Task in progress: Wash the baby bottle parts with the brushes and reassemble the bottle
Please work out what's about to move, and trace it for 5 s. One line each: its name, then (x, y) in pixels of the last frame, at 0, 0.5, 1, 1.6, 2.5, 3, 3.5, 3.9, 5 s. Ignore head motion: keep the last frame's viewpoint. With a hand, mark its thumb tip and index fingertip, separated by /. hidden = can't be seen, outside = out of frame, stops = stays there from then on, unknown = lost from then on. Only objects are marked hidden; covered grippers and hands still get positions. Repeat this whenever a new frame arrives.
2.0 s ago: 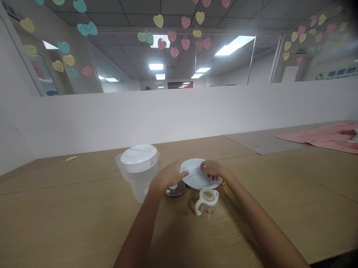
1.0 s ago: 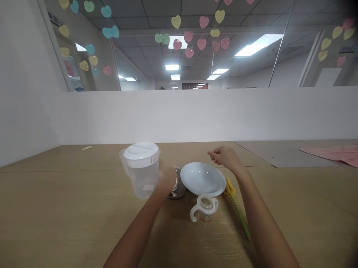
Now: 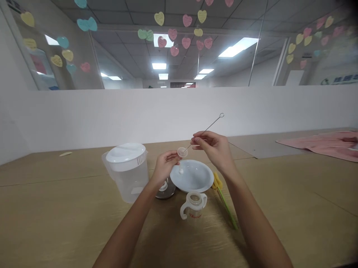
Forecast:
thin wire straw brush: (206, 130) (207, 130) (205, 135) (201, 137) (203, 152) (199, 150) hidden hidden (216, 148)
clear bottle straw with round disc: (182, 157) (182, 157) (182, 156) (189, 160) (191, 168) (190, 164) (185, 165) (188, 159) (186, 159)
left hand: (183, 156)/(183, 154) (185, 155)/(186, 153) (185, 154)/(186, 155) (191, 160)/(192, 158) (194, 167)/(199, 172) (194, 161)/(197, 169) (189, 159)/(193, 165) (190, 160)/(192, 164) (180, 162)/(186, 161)
right hand: (195, 137)/(193, 138) (197, 137)/(196, 137) (197, 141)/(195, 143) (195, 146)/(190, 147) (218, 127)/(212, 146) (207, 133)/(202, 149) (183, 148)/(185, 152) (194, 145)/(195, 155) (226, 127)/(219, 136)

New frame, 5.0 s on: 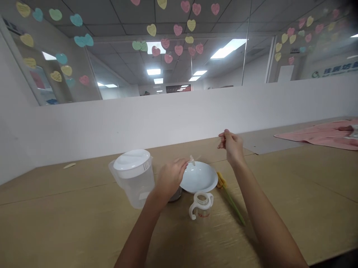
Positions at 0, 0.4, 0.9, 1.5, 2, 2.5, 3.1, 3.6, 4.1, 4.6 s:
thin wire straw brush: (217, 147) (205, 160) (194, 175) stops
clear bottle straw with round disc: (190, 161) (182, 160) (189, 164) (195, 168) (195, 171) (197, 177) (197, 178) (202, 196) (204, 198) (204, 198)
white collar with nipple: (168, 189) (168, 189) (168, 189) (168, 189) (173, 192) (177, 181) (172, 169) (174, 164) (185, 163) (196, 153)
left hand: (185, 164)/(190, 162) (180, 163)/(183, 162) (188, 163)/(190, 160) (172, 187)/(172, 183) (168, 188)/(170, 188) (171, 177)/(172, 176) (164, 168)/(169, 167) (166, 163)/(170, 164) (181, 173)/(188, 180) (199, 182)/(196, 165)
right hand: (225, 127)/(219, 136) (215, 151)/(213, 153) (192, 162)/(186, 156) (203, 169)/(195, 167) (204, 183)/(196, 183) (195, 178)/(180, 173) (194, 175)/(182, 170) (196, 192)/(187, 180) (179, 163)/(175, 163) (188, 159)/(185, 150)

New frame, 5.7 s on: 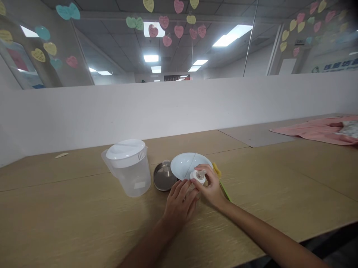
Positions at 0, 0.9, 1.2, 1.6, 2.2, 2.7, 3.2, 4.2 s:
white collar with nipple: (198, 176) (197, 178) (194, 181) stops
left hand: (193, 198)/(198, 188) (191, 197)/(195, 185) (191, 195)/(184, 180) (197, 199)/(188, 179) (196, 199)/(189, 179) (195, 200)/(192, 187) (196, 199)/(189, 181) (193, 199)/(188, 176)
right hand: (194, 179)/(196, 171) (194, 179)/(193, 175) (190, 184)/(188, 177) (195, 186)/(190, 178) (196, 178)/(192, 171) (193, 173)/(191, 171) (202, 177)/(198, 178) (190, 183)/(188, 175)

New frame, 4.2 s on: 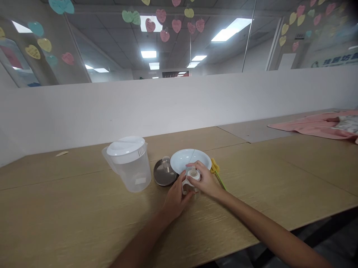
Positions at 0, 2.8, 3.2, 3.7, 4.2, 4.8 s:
clear bottle cap: (166, 163) (166, 163) (166, 162) (156, 152) (198, 171) (196, 174)
left hand: (192, 192)/(187, 171) (194, 196)/(191, 177) (194, 198)/(190, 176) (195, 200)/(191, 177) (194, 196)/(190, 177) (194, 196)/(192, 181)
right hand: (189, 177)/(186, 170) (169, 181)/(166, 185) (164, 163)/(162, 158) (163, 154)/(158, 149) (198, 171)/(192, 163) (196, 181)/(193, 168)

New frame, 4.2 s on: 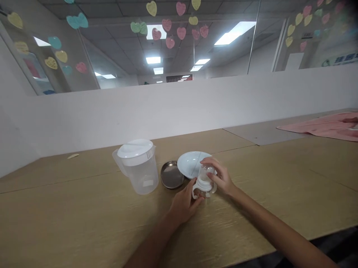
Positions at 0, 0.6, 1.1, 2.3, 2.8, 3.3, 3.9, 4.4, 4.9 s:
clear bottle cap: (206, 172) (204, 175) (204, 179) (204, 177) (203, 175) (204, 177) (206, 175) stops
left hand: (201, 198)/(197, 178) (201, 197)/(199, 183) (202, 198)/(199, 182) (199, 196)/(198, 182) (204, 198)/(200, 182) (204, 197)/(200, 184) (204, 196)/(200, 183) (202, 194)/(201, 185) (205, 202)/(203, 188)
right hand: (206, 172)/(200, 164) (204, 183)/(201, 169) (203, 183)/(202, 169) (200, 180)/(200, 167) (209, 180)/(202, 169) (205, 182)/(202, 169) (200, 178)/(207, 166) (204, 180)/(206, 168) (200, 182)/(202, 167)

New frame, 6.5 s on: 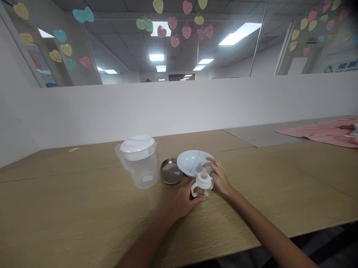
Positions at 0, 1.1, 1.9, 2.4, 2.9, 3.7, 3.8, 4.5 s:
white collar with nipple: (204, 177) (204, 178) (204, 179) (221, 159) (206, 178) (213, 174) (214, 172) (220, 168)
left hand: (204, 201)/(202, 179) (207, 196)/(204, 184) stops
right hand: (211, 172)/(204, 166) (203, 183)/(201, 176) (217, 175)/(209, 165) (217, 164)/(216, 156) (206, 189)/(197, 174) (213, 186)/(206, 170) (214, 184)/(208, 168) (218, 177)/(215, 162)

